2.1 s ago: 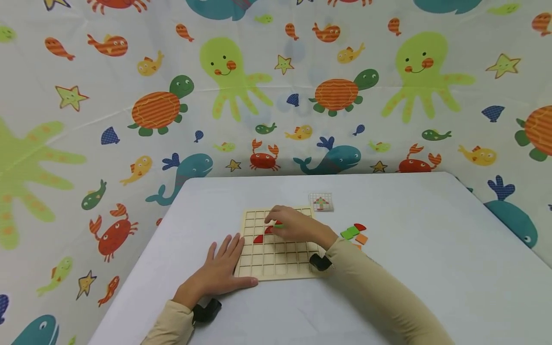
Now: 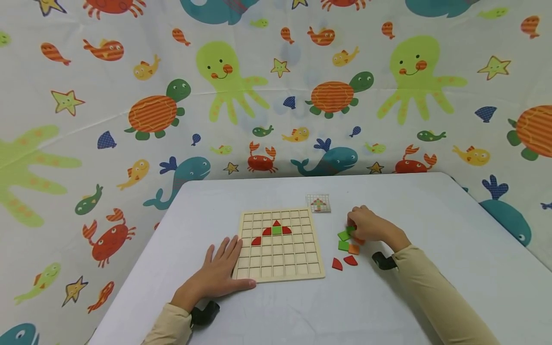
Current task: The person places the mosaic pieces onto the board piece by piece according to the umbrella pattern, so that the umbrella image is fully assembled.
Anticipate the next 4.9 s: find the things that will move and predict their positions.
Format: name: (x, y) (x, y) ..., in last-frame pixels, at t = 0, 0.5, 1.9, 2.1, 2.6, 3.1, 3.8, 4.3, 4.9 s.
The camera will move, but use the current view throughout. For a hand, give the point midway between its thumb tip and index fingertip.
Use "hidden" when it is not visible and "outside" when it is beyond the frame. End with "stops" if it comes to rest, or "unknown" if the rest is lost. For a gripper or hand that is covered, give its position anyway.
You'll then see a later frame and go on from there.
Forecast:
green square mosaic piece: (350, 230) (346, 226) (307, 221) (300, 223) (286, 228) (275, 235) (272, 241) stops
right hand: (346, 233) (340, 226) (304, 221) (296, 222) (281, 227) (270, 235) (267, 239) stops

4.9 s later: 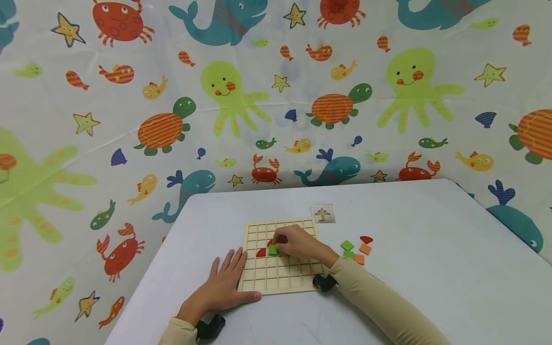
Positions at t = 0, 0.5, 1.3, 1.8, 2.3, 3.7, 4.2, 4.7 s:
orange square mosaic piece: (365, 249) (365, 249) hidden hidden hidden (362, 244) (348, 241) (324, 242)
right hand: (269, 247) (268, 249) (295, 240) (319, 242) (345, 244) (355, 249) (343, 247) (320, 245)

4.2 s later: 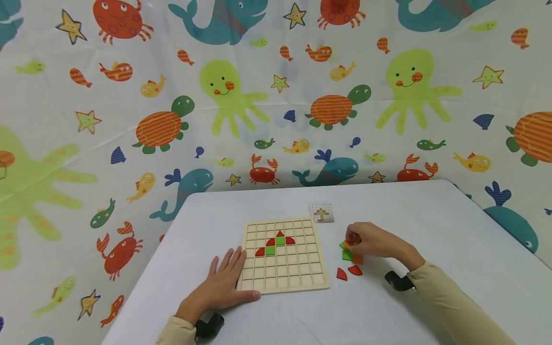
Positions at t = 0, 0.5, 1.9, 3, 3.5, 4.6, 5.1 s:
orange square mosaic piece: (349, 244) (325, 245) (284, 245) (281, 249) (280, 250) stops
right hand: (343, 250) (321, 248) (277, 250) (275, 253) (275, 255) (300, 238) (326, 228)

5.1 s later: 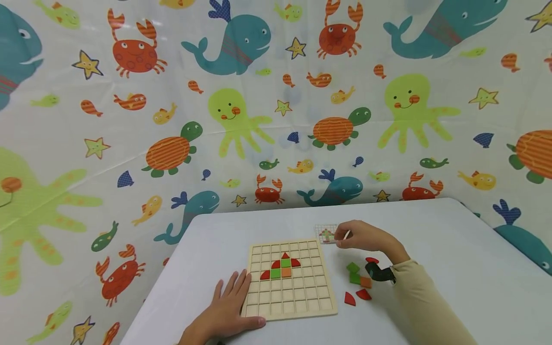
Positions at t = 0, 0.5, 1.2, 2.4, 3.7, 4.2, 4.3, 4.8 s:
red quarter-circle mosaic piece: (372, 261) (372, 261) (369, 260) (351, 241) (344, 248) (349, 254) stops
right hand: (331, 246) (362, 251) (366, 262) (345, 242) (340, 247) (345, 252) (346, 251) (347, 268)

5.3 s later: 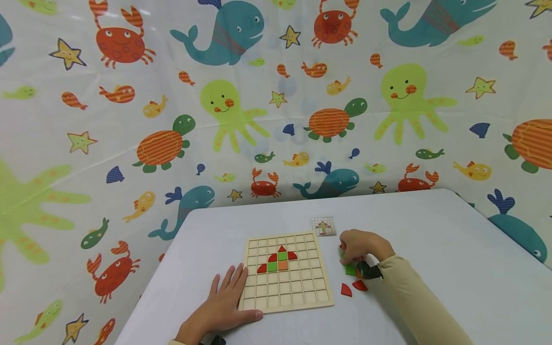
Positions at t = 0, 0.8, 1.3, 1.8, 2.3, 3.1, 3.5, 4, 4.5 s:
green square mosaic piece: (343, 254) (319, 243) (305, 249) (297, 255) (295, 259) (293, 263) stops
right hand: (340, 261) (312, 245) (300, 250) (292, 256) (290, 259) (289, 264) (290, 260) (322, 244) (349, 244)

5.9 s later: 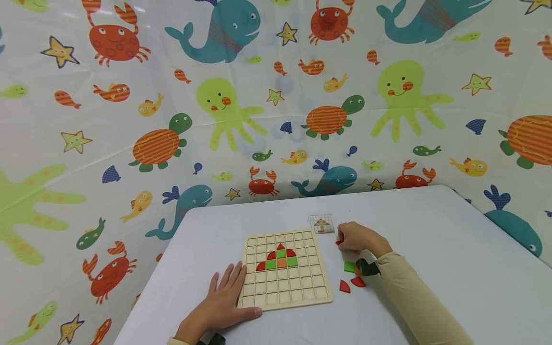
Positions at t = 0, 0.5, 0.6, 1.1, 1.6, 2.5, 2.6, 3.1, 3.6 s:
red quarter-circle mosaic piece: (340, 241) (334, 240) (331, 236) (326, 226) (318, 231) (295, 258) (294, 259) (292, 262) (297, 258)
right hand: (336, 248) (329, 241) (326, 237) (321, 228) (312, 232) (290, 258) (289, 260) (288, 263) (293, 257)

